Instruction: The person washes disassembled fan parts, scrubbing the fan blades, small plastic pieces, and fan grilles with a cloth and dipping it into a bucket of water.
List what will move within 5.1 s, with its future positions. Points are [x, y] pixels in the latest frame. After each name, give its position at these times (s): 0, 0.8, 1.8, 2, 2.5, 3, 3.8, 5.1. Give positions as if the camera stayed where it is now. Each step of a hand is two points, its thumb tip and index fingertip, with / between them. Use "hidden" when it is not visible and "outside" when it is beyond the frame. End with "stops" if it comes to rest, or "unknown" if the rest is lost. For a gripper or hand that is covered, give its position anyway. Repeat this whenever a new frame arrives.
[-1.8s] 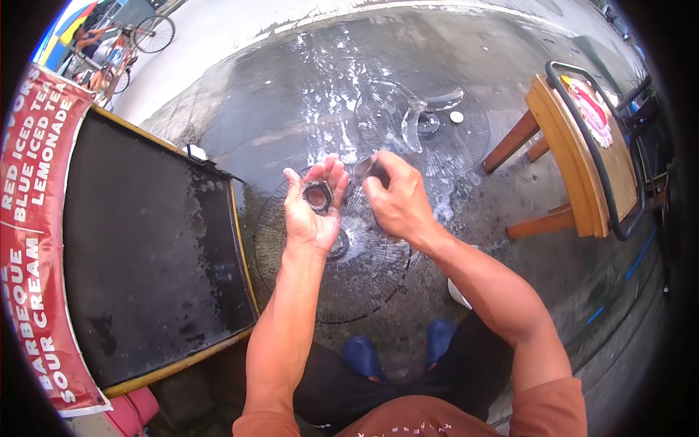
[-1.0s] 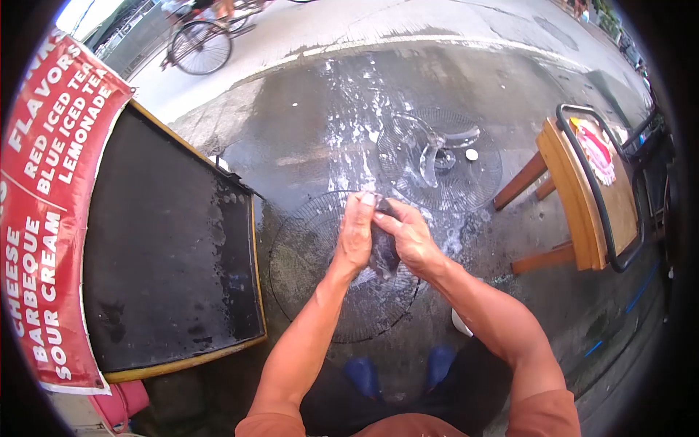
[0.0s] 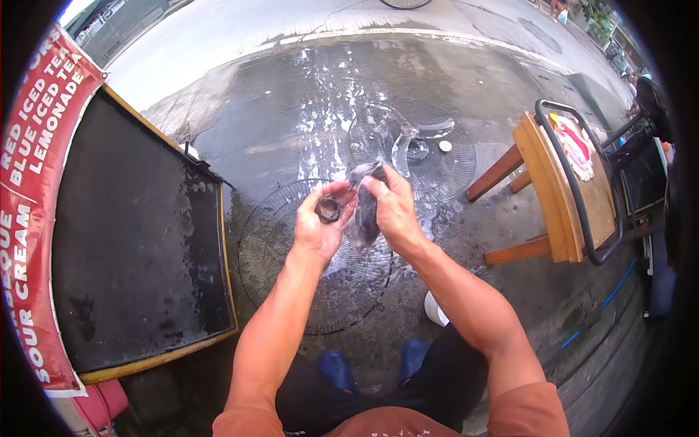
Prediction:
black plastic ring nut: [328, 209] hidden [405, 180] stops
dark gray cleaning cloth: [367, 205] [424, 177] [466, 185] [464, 273] [447, 306] hidden hidden [306, 289]
large black wire fan grille: [315, 257] [315, 257] [315, 257] [315, 257] [312, 252] [316, 233] [308, 253] [323, 263]
left hand: [319, 184]/[337, 182] [396, 185]/[397, 187] [261, 266]/[252, 260] [255, 300]/[239, 294] [246, 289]/[241, 290] [232, 243]/[230, 237] [234, 289]/[229, 284] [275, 311]/[275, 310]
right hand: [367, 182]/[358, 176] [410, 191]/[430, 165] [480, 185]/[478, 174] [472, 274]/[456, 257] [447, 310]/[449, 300] [440, 302]/[437, 297] [441, 302]/[441, 297] [307, 312]/[292, 300]

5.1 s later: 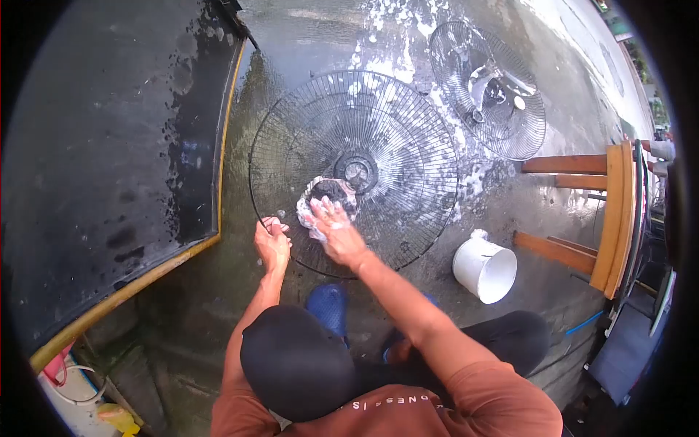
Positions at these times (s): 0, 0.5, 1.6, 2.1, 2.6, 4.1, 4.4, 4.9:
dark gray cleaning cloth: [327, 201] [326, 200] [356, 149] [336, 172] [395, 135] [353, 198] [368, 228] [403, 239]
large black wire fan grille: [355, 173] [366, 164] stops
left hand: [276, 221]/[276, 220] [288, 214]/[285, 211] [294, 217]/[287, 213] [292, 216]/[282, 209] [308, 216]/[285, 188] [332, 232]/[317, 169] [333, 233]/[317, 169] unknown
right hand: [320, 232]/[305, 212] [327, 231]/[313, 203] [354, 162]/[345, 147] [329, 204]/[326, 176] [395, 136]/[403, 131] [362, 207]/[358, 194] [367, 239]/[369, 225] [394, 255]/[393, 251]

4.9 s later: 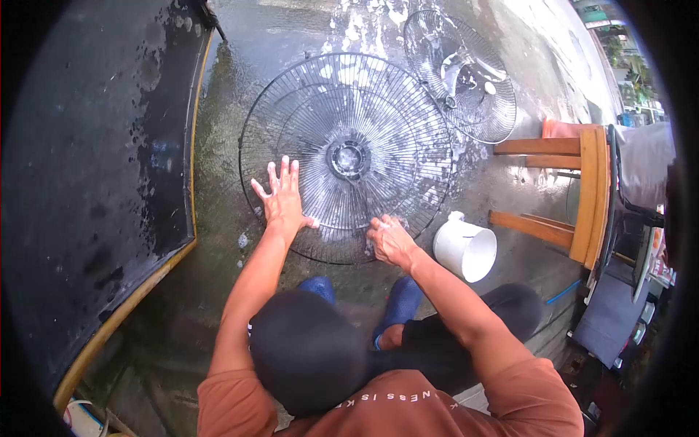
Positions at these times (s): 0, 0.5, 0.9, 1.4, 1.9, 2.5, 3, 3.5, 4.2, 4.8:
dark gray cleaning cloth: [384, 226] [369, 228] [358, 157] [361, 147] [368, 153] [361, 137] [392, 111] [358, 100] [321, 94] [333, 90]
right hand: [377, 243]/[375, 239] [363, 236]/[363, 231] [367, 166]/[365, 153] [368, 156]/[368, 143] [376, 160]/[373, 147] [367, 140]/[360, 132] [397, 117]/[393, 109] [367, 109]/[362, 97] [332, 98]/[324, 90] [337, 98]/[337, 87]

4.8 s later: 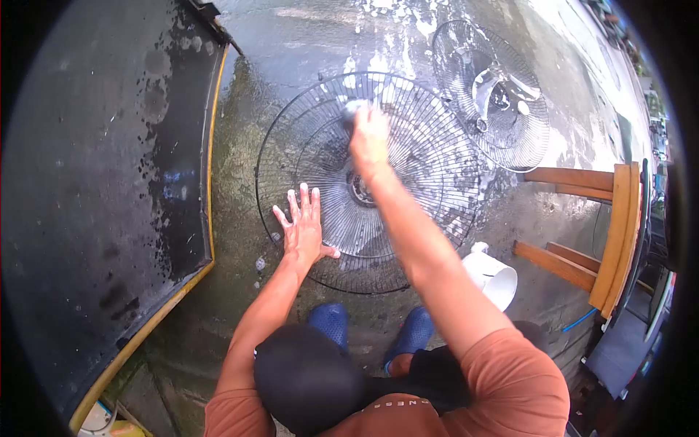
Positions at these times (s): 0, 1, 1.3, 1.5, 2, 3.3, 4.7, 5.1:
dark gray cleaning cloth: [355, 115] [339, 96] [295, 178] [331, 133] [352, 234] [400, 198] [422, 204] [422, 203]
right hand: [359, 124]/[359, 112] [342, 111]/[340, 95] [304, 185]/[297, 170] [345, 146]/[334, 131] [362, 237]/[359, 224] [410, 206]/[414, 190] [417, 218]/[427, 202] [418, 218]/[428, 203]

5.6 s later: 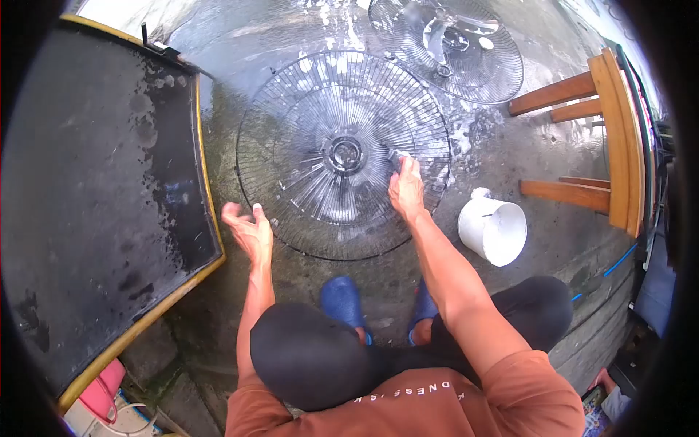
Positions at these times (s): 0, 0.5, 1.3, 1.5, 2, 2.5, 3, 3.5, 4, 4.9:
dark gray cleaning cloth: [399, 161] [296, 168] [275, 208] [332, 164] [332, 219] [298, 233] [366, 172] [292, 204] [271, 218] hidden
large black wire fan grille: [344, 155] [355, 158] [356, 158] [352, 153] [353, 155] [353, 159] [334, 157] [332, 162] [333, 157] [330, 148]
left hand: [254, 206]/[238, 200] [289, 226]/[291, 225] [286, 235]/[290, 238] [294, 235]/[299, 238] [282, 224]/[287, 230] [270, 206]/[267, 209] [266, 219]/[261, 221] [260, 230]/[269, 233] [262, 224]/[265, 224] [274, 224]/[271, 218]
right hand: [399, 172]/[402, 159] [309, 180]/[300, 169] [288, 219]/[280, 209] [340, 178]/[333, 169] [342, 232]/[328, 225] [303, 246]/[299, 235] [371, 188]/[366, 173] [298, 213]/[290, 206] [280, 225]/[274, 217] [481, 239]/[483, 227]

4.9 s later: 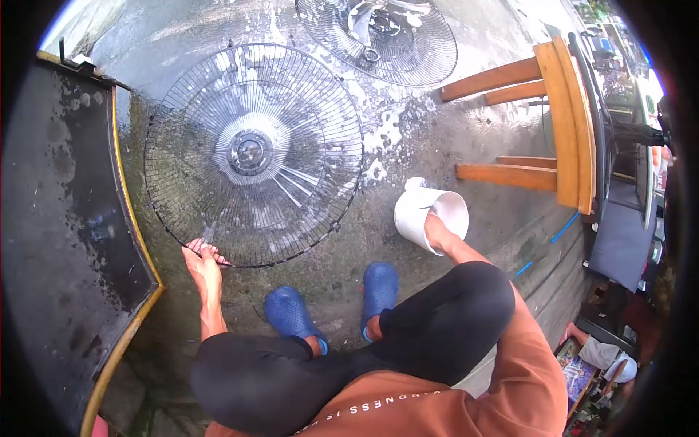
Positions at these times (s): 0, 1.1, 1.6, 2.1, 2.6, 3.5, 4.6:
dark gray cleaning cloth: hidden [220, 224] [216, 186] [241, 230] [310, 144] [225, 169] [287, 124]
large black wire fan grille: [251, 154] [251, 153] [255, 151] [246, 138] [233, 135] [241, 138] [241, 143]
left hand: [204, 244]/[199, 238] [203, 240]/[216, 237] [198, 240]/[213, 235] [212, 235]/[220, 236] [169, 204]/[167, 214] [198, 223]/[186, 218] [187, 225]/[181, 221]
right hand: [420, 229]/[421, 215] [226, 247]/[209, 228] [210, 207]/[200, 182] [262, 248]/[235, 242] [328, 157]/[299, 143] [230, 193]/[212, 175] [285, 150]/[283, 123]

